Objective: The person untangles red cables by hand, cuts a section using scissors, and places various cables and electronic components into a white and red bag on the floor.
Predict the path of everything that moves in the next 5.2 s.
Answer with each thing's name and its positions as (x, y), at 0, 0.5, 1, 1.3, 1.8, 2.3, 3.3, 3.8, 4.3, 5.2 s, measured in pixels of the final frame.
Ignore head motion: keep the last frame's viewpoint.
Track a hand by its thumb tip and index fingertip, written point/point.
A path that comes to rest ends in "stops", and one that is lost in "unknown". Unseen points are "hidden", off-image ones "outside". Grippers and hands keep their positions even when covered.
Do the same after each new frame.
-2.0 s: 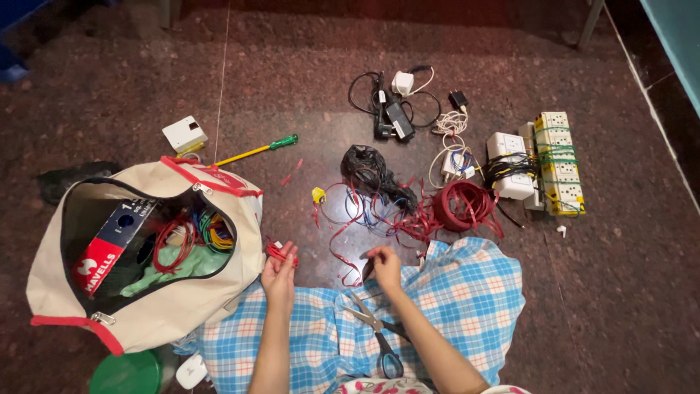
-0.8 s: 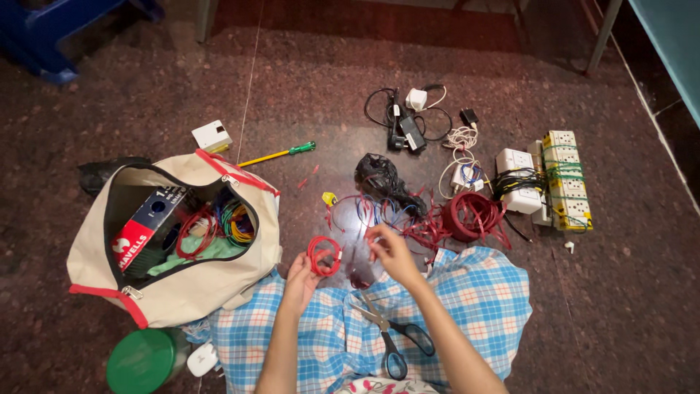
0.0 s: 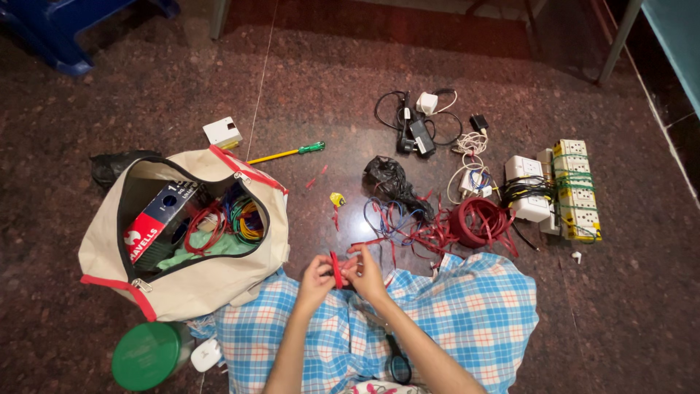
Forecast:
small coiled red cable: (336, 270) (342, 278) (329, 261) (325, 269) (320, 270) (334, 275) (349, 288) (350, 300) (343, 299) (347, 294)
thin red ribbon strip: (361, 247) (355, 262) (354, 274) (352, 276) (348, 294) (356, 275) (345, 264) (342, 261) (342, 264) (334, 273)
left hand: (338, 275)/(333, 262) (340, 280)/(343, 270) (320, 263)/(323, 258) (313, 265)/(308, 267) (307, 261)/(314, 264) (318, 254)/(323, 261) (337, 262)/(334, 265) (334, 256)/(333, 259) (328, 257)/(330, 259) (324, 261)/(328, 265)
right hand: (343, 272)/(349, 253) (348, 273)/(352, 260) (368, 269)/(370, 276) (366, 289)/(369, 285) (357, 305)/(355, 310) (363, 277)/(361, 271) (360, 254)/(357, 268) (356, 259)/(346, 263) (358, 261)/(356, 270) (343, 279)/(340, 278)

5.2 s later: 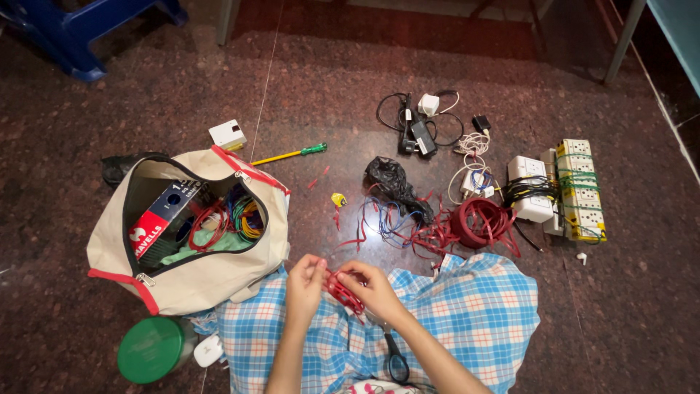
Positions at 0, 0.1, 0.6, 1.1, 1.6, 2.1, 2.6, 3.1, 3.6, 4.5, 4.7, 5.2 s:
small coiled red cable: (346, 293) (346, 292) (345, 298) (339, 269) (347, 256) (347, 253) (341, 268) (360, 273) (364, 278) (360, 279) (368, 279) (349, 272)
thin red ribbon strip: (332, 273) (333, 274) (335, 272) (348, 272) (353, 270) (356, 266) (355, 274) (370, 255) (367, 261) (370, 262) (367, 251) (365, 258)
left hand: (323, 261)/(327, 265) (327, 266)/(330, 270) (330, 275)/(333, 280) (342, 292)/(334, 291) (341, 280)/(341, 265) (359, 300)/(333, 276) (340, 278)/(338, 271) (336, 287)/(337, 285) (353, 306)/(354, 302) (363, 293)/(368, 291) (357, 279)/(356, 280) (335, 265)/(342, 267)
right hand: (342, 278)/(338, 277) (340, 281)/(341, 278) (349, 274)/(340, 273) (349, 280)/(343, 265) (358, 274)/(358, 268) (357, 268)/(359, 262) (356, 274)/(360, 270) (371, 238)/(385, 230) (370, 225)/(374, 227) (372, 233)/(378, 240) (377, 239)/(383, 247) (358, 286)/(363, 285)

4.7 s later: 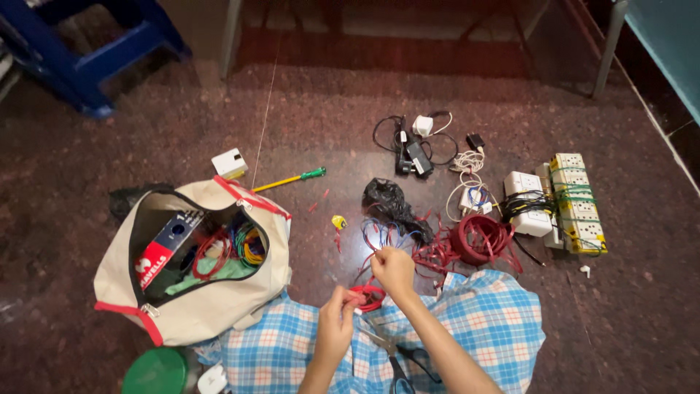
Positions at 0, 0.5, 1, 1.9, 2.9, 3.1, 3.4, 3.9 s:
small coiled red cable: (366, 298) (347, 291) (356, 302) (377, 303) (370, 302) (373, 292) (372, 287) (371, 282)
thin red ribbon strip: (364, 269) (363, 277) (361, 292) (367, 293) stops
left hand: (355, 298)/(354, 299) (333, 285)/(340, 287) (358, 310)/(356, 309) (360, 313)/(357, 309) (362, 299)/(355, 282) (362, 295)/(356, 286) (362, 289)/(357, 283) (362, 289)/(355, 279)
right hand: (374, 256)/(381, 264) (357, 305)/(361, 304) (364, 294)/(362, 293) (371, 296)/(374, 293) (370, 296)/(370, 292) (377, 282)/(379, 274) (382, 269)/(386, 268) (385, 259)/(390, 257)

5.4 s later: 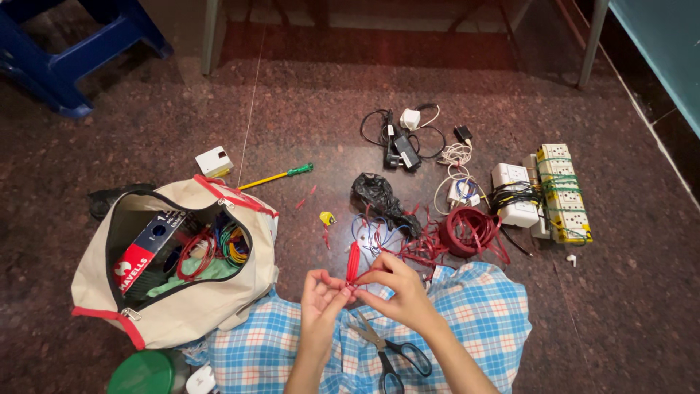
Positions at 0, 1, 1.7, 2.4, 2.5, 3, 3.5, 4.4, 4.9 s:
small coiled red cable: (353, 265) (359, 276) (357, 306) (347, 275) (345, 276) (353, 296) (356, 285) (357, 298) (355, 294)
thin red ribbon strip: (355, 283) (366, 267) (362, 280) (355, 280) (357, 284) (366, 279) (366, 263) (367, 276) (372, 274)
left hand: (346, 289)/(331, 277) (359, 293)/(355, 287) (349, 285)/(359, 278) (346, 288)/(342, 284) (347, 292)/(341, 289) (360, 301)/(354, 302) (360, 285)/(355, 286) (368, 294)/(361, 289) (372, 289)/(367, 285)
right hand: (359, 295)/(361, 282) (373, 251)/(375, 249) (374, 271)/(364, 270) (363, 286)/(365, 278) (361, 279)/(367, 274) (371, 241)/(382, 255) (371, 218)/(385, 241) (371, 232)/(383, 247) (379, 231)/(387, 244)

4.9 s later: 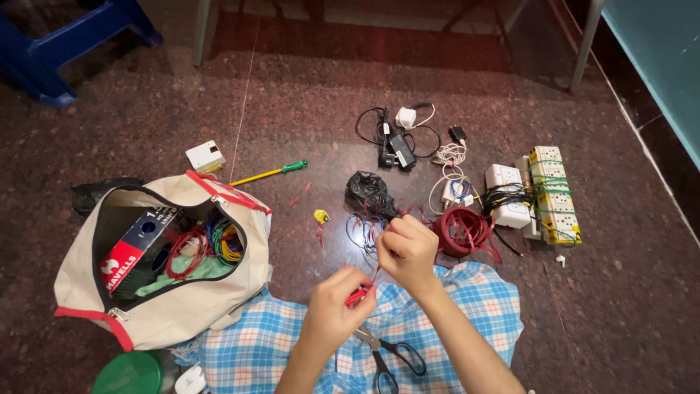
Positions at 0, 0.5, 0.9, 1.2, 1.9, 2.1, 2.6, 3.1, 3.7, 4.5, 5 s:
small coiled red cable: (357, 295) (366, 311) (352, 312) (328, 310) (315, 317) (313, 320) (322, 322) (321, 329) (315, 328) (317, 330) (324, 334)
thin red ribbon strip: (374, 276) (376, 280) (362, 269) (325, 251) (328, 256) (339, 262) (361, 278) (359, 275) (351, 280) stops
black-handled scissors: (378, 349) (378, 349) (378, 349) (378, 349) (380, 351) (400, 358) (370, 344) (359, 339) (357, 341) (355, 346) (356, 347)
left hand: (373, 291)/(369, 286) (374, 301)/(370, 296) (356, 286)/(355, 286) (321, 280)/(325, 278) (318, 297)/(317, 286) (323, 302)/(320, 293) (340, 317)/(337, 310) (338, 327)/(337, 320) (333, 323)/(333, 316) (331, 328)/(331, 316) (339, 335)/(339, 324)
right hand: (381, 232)/(390, 245) (379, 237)/(389, 249) (357, 230)/(373, 243) (382, 316)/(381, 308) (398, 371)/(396, 338) (400, 372)/(401, 349) (389, 381)/(376, 383) (374, 372)/(363, 375) (361, 375)/(363, 377) (359, 378)/(364, 381) (363, 380)/(358, 380)

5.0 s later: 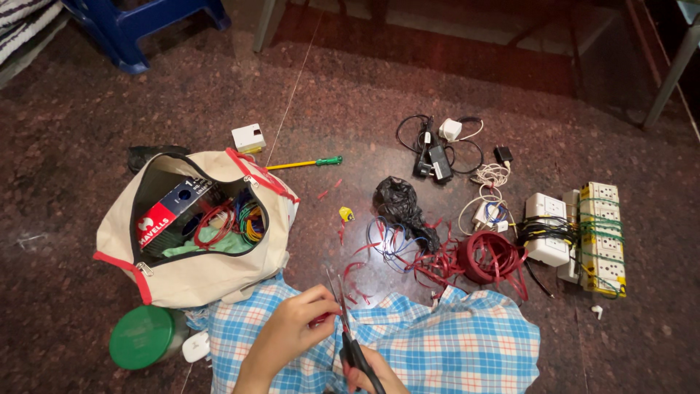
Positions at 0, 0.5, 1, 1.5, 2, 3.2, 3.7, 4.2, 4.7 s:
thin red ribbon strip: (350, 271) (344, 272) (352, 277) (338, 263) (358, 282) (347, 256) (346, 256) (346, 258) (360, 269)
right hand: (352, 372)/(348, 372) (350, 376)/(356, 376) (352, 378)/(354, 377) (346, 376)/(350, 382) (358, 375)/(355, 387) (354, 376)/(356, 388) (360, 380)/(351, 384) (349, 380)/(365, 390) (366, 379)/(345, 382)

